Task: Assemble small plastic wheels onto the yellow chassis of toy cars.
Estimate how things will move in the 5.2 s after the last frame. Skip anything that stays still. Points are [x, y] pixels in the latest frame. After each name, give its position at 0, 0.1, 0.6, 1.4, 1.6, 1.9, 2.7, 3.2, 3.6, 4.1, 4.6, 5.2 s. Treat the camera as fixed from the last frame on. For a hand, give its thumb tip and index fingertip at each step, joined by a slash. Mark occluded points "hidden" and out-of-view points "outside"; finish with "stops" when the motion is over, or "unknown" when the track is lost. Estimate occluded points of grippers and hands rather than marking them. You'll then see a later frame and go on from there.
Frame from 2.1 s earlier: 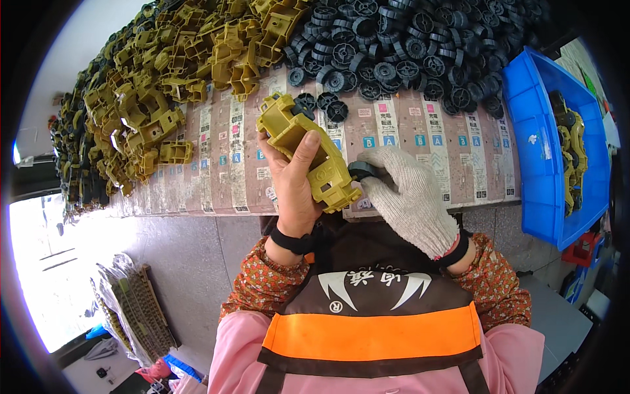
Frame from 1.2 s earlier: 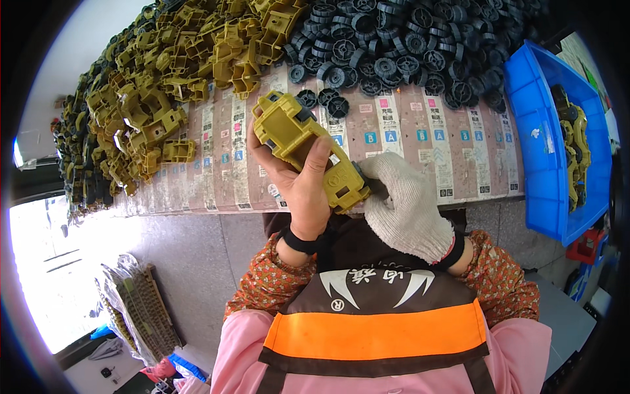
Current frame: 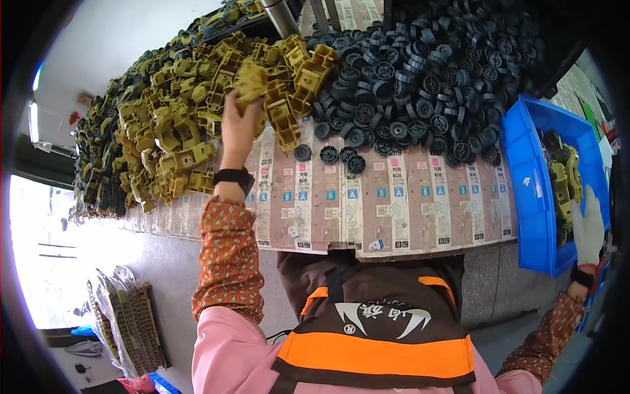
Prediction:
yellow toy car chassis: [251, 91] [240, 105] [345, 202] [385, 225] [389, 229] [395, 232] [374, 212] [368, 201] [368, 198] [376, 205] [375, 202] [394, 209]
black plastic wheel: hidden hidden [453, 154] [406, 198] [408, 204] [416, 211] [382, 182] [365, 163] [363, 162] [380, 173] hidden hidden
black plastic wheel: hidden hidden hidden hidden hidden hidden hidden [408, 211] [397, 224] [402, 227] hidden hidden
black plastic wheel: hidden hidden hidden hidden hidden hidden hidden [434, 152] [434, 152] [434, 152] [437, 152] [435, 173]
left hand: [256, 102]/[241, 90] [237, 104]/[232, 91] [332, 183]/[348, 175] [393, 218]/[375, 187] [397, 228]/[379, 194] [405, 233]/[390, 200] [377, 198]/[370, 184] [369, 188]/[360, 175] [374, 191]/[347, 169] [387, 210]/[356, 181] [372, 199]/[363, 179] [355, 200]/[355, 161]
right hand: [583, 202]/[591, 187] [559, 194]/[564, 173] [458, 151]/[464, 141] [413, 208]/[411, 192] [417, 215]/[414, 201] [427, 219]/[422, 205] [450, 156]/[458, 155] [412, 213]/[413, 196] [406, 237]/[404, 221] [414, 236]/[409, 224] [438, 157]/[444, 150] [430, 179]/[431, 183]

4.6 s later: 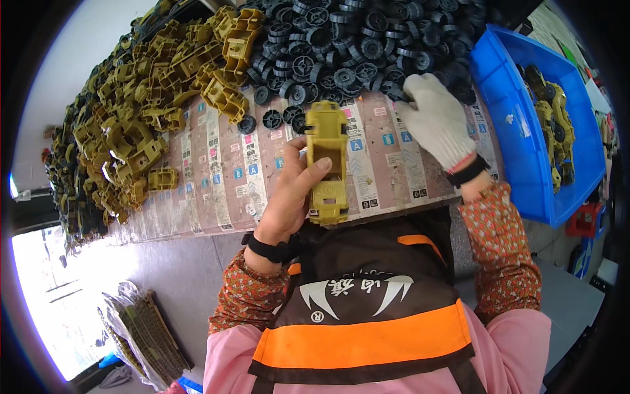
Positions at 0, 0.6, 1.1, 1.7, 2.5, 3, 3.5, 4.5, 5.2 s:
yellow toy car chassis: [327, 163] [348, 169] [328, 190] [345, 198] [352, 201] [319, 171] [314, 165] [319, 168] [295, 176]
black plastic wheel: [399, 95] [397, 119] [368, 146] [369, 146] [380, 168] [315, 121] [308, 114] [318, 117] hidden
black plastic wheel: hidden hidden hidden hidden hidden [391, 101] [364, 179] [366, 175] hidden
left hand: [326, 159]/[317, 137] [300, 165]/[302, 120] [299, 150]/[308, 127] [352, 170]/[332, 134] [370, 184]/[344, 138] [299, 137]/[296, 120] [298, 131]/[276, 109] [313, 138]/[274, 111] [304, 155]/[250, 127]
right hand: [403, 101]/[409, 92] [394, 126]/[397, 131] [371, 157]/[378, 150] [369, 155]/[371, 142] [392, 166]/[385, 156] [398, 105]/[395, 97] [372, 187]/[370, 170] [374, 184]/[371, 165] [356, 218]/[372, 187]

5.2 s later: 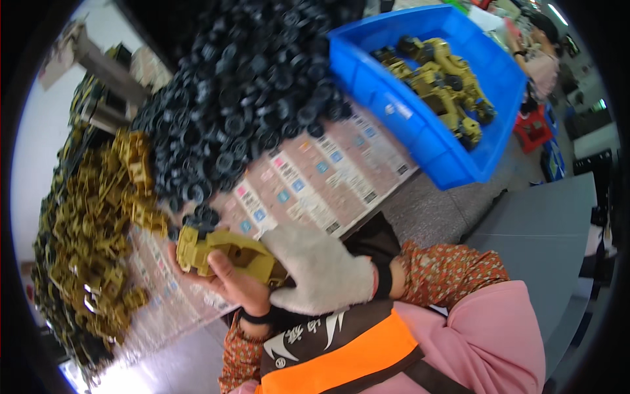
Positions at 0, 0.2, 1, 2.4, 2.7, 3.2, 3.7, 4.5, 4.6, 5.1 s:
yellow toy car chassis: [232, 256] [271, 186] [452, 71] stops
small snack in clear wrapper: hidden hidden hidden hidden hidden hidden hidden [370, 298] [325, 283] [246, 314]
left hand: [210, 251]/[171, 241] [242, 254]/[182, 199] [371, 299]/[375, 294] [364, 265]/[367, 259] [361, 263]/[361, 256] [363, 258]/[366, 247] [358, 264]/[363, 256] [359, 301]/[369, 287] [321, 294]/[333, 270] [256, 315]/[238, 302]
right hand: [278, 278]/[277, 249] [319, 219]/[329, 176] [443, 120]/[447, 93] [372, 272]/[371, 259] [375, 276]/[373, 266] [362, 285]/[358, 276] [362, 279]/[357, 270] [367, 267]/[358, 259] [352, 262]/[341, 254] [246, 309]/[242, 305]

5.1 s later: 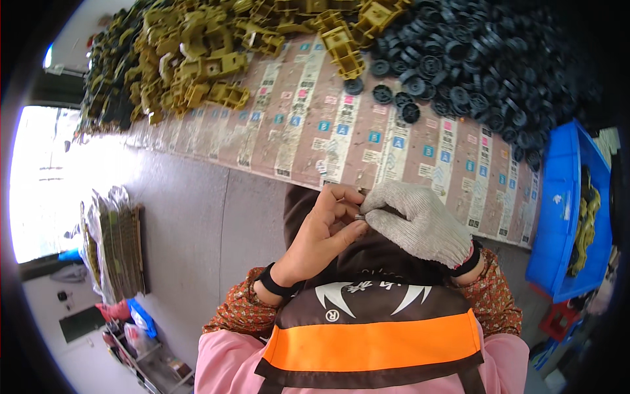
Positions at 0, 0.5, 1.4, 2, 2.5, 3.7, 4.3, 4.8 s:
small snack in clear wrapper: [359, 216] [320, 217] [293, 208] hidden hidden [288, 210] [300, 212] [302, 216]
left hand: [362, 224]/[357, 198] [308, 211]/[307, 208] [291, 210]/[285, 199] [311, 214]/[310, 214] [300, 217]/[305, 219] [268, 207]/[274, 207] [290, 212]/[292, 205] [302, 222]/[299, 214]
right hand: [376, 214]/[372, 207] [338, 210]/[337, 202] [301, 198]/[298, 195] [316, 218]/[323, 211] [326, 245]/[317, 235] [299, 219]/[299, 210] [312, 206]/[311, 203] [310, 212]/[310, 209]

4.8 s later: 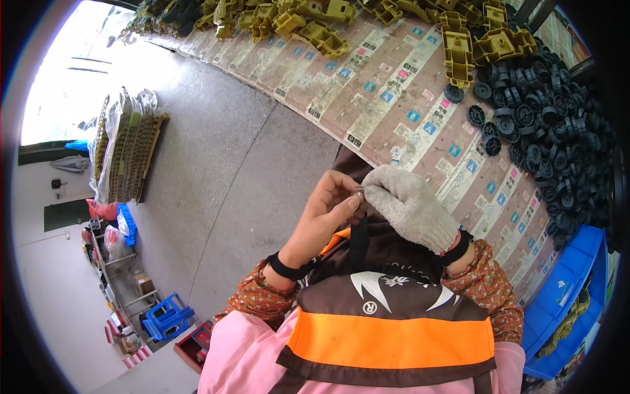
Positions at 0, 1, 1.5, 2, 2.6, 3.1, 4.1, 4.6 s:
small snack in clear wrapper: [359, 192] [348, 210] [350, 193] [348, 195] [366, 211] hidden hidden hidden
left hand: [356, 198]/[354, 188] [338, 178]/[345, 187] [340, 180]/[339, 179] [329, 170]/[341, 180] [336, 218]/[335, 185] outside [358, 280]/[361, 282] [345, 251]/[343, 247]
right hand: [371, 192]/[371, 190] [363, 243]/[354, 227] [350, 201]/[361, 176] [360, 235]/[349, 215] [369, 238]/[373, 232] [427, 381]/[434, 359] [529, 274]/[548, 254] [546, 279]/[577, 281]

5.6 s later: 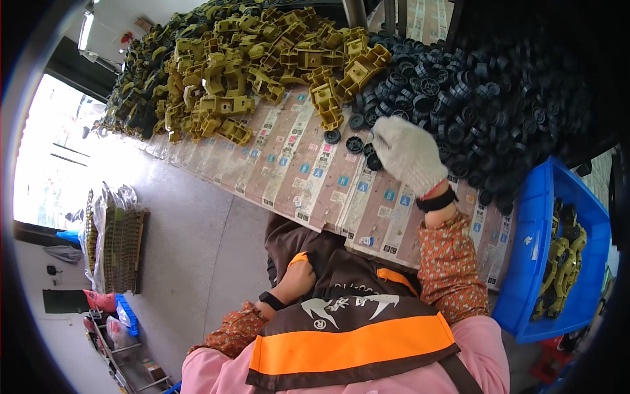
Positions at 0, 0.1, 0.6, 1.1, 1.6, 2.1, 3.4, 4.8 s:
yellow toy car chassis: [326, 102] [326, 102] [326, 102] [329, 108] [304, 142] [322, 197] [343, 232] [318, 213]
black plastic wheel: hidden hidden hidden hidden [379, 187] [373, 185] [365, 212] [329, 175]
left hand: [310, 272]/[310, 271] [309, 270]/[313, 267] [292, 274]/[298, 272] [341, 82]/[305, 72] [293, 123]/[309, 118] [308, 169]/[342, 170] [350, 225]/[344, 187] [313, 189]/[326, 191]
right hand: [378, 135]/[384, 134] [376, 144]/[383, 143] [374, 153]/[378, 146] [384, 178]/[381, 170] [381, 197]/[383, 179] [375, 192]/[373, 172] [373, 218]/[369, 190] [383, 191]/[381, 180]

